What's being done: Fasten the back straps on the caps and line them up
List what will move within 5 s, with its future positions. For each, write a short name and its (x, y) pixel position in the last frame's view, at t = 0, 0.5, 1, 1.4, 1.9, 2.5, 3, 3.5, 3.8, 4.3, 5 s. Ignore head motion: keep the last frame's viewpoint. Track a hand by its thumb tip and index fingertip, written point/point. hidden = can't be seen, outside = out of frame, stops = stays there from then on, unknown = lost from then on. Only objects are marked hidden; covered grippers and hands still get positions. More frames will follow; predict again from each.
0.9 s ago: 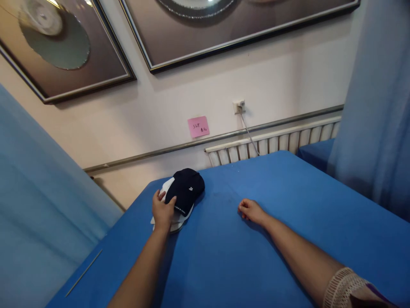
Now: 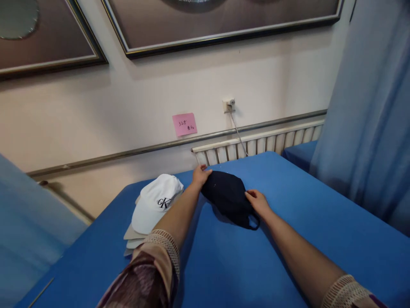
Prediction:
dark navy baseball cap: (227, 196) (228, 201) (219, 201) (217, 204) (218, 205) (214, 205) (213, 204) (212, 204) (214, 206) (210, 205) (211, 204)
left hand: (213, 172)/(208, 167) (220, 215)/(220, 212) (200, 208)/(198, 208) (200, 208)/(196, 204) (207, 216)/(210, 211) (217, 222)/(219, 212) (228, 236)/(233, 230) (224, 226)/(226, 227) (206, 210)/(205, 210) (207, 210)/(207, 211) (194, 207)/(196, 206)
right hand: (246, 192)/(246, 192) (240, 196)/(242, 190) (241, 199)/(243, 195) (239, 204)/(240, 200) (236, 213)/(235, 212) (232, 226)/(233, 223) (234, 226)/(232, 223) (235, 229)/(230, 227) (238, 229)/(232, 229) (228, 219)/(229, 213) (230, 219)/(231, 213)

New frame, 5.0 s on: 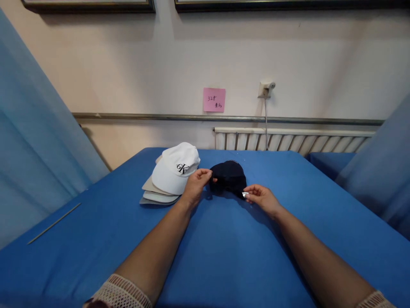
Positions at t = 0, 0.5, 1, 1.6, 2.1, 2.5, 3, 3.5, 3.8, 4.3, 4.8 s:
left hand: (213, 174)/(213, 175) (220, 200)/(224, 198) (236, 210)/(238, 210) (232, 198)/(230, 200) (231, 200)/(230, 202) (231, 201)/(230, 203) (231, 201)/(230, 202) (232, 199)/(230, 200) (233, 201)/(232, 202) stops
right hand: (244, 197)/(245, 192) (244, 198)/(245, 194) (243, 202)/(243, 198) (245, 210)/(239, 209) (244, 211)/(236, 209) (243, 212)/(236, 210) (241, 206)/(236, 203) (244, 198)/(241, 193) (243, 200)/(240, 195) (241, 203)/(238, 198) (241, 203)/(238, 198)

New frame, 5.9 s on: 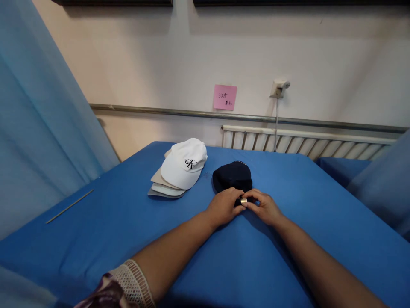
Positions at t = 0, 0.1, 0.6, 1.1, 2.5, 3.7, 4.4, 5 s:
left hand: (244, 208)/(246, 200) (244, 207)/(245, 201) (242, 206)/(242, 201) (238, 205)/(238, 201) (243, 199)/(240, 196) (244, 199)/(243, 192) (244, 198)/(245, 192) (246, 199)/(247, 193)
right hand: (245, 203)/(242, 199) (245, 203)/(243, 199) (247, 196)/(250, 202) (249, 193)/(253, 200) (251, 188)/(255, 189) (252, 186)/(254, 191) stops

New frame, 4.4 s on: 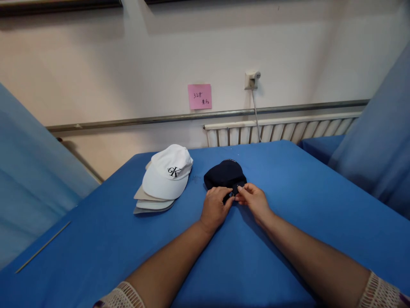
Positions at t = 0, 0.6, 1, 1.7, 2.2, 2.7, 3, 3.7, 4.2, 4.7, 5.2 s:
left hand: (233, 198)/(233, 192) (235, 198)/(236, 192) (235, 196)/(236, 190) (230, 196)/(230, 190) (232, 197)/(231, 190) (225, 193)/(228, 187) (228, 197)/(232, 190) (231, 199)/(234, 192) stops
right hand: (237, 186)/(241, 192) (237, 185)/(242, 191) (239, 184)/(243, 190) (238, 186)/(240, 190) (238, 187)/(243, 183) (234, 190)/(236, 194) (238, 186)/(238, 184) (237, 189)/(241, 189) (237, 190)/(242, 194) (236, 189)/(239, 192) (235, 195)/(238, 193)

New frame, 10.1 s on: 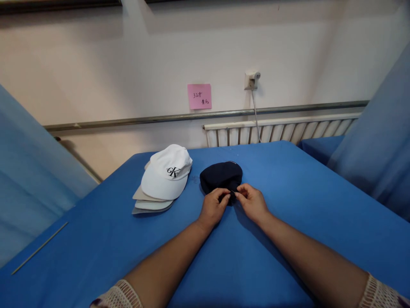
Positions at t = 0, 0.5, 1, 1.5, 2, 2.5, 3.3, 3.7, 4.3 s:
left hand: (229, 196)/(231, 193) (231, 197)/(231, 193) (229, 195)/(230, 193) (229, 195)/(230, 193) (228, 195)/(229, 194) (235, 202)/(234, 192) (228, 197)/(231, 190) (233, 204)/(233, 191) (229, 195)/(230, 192)

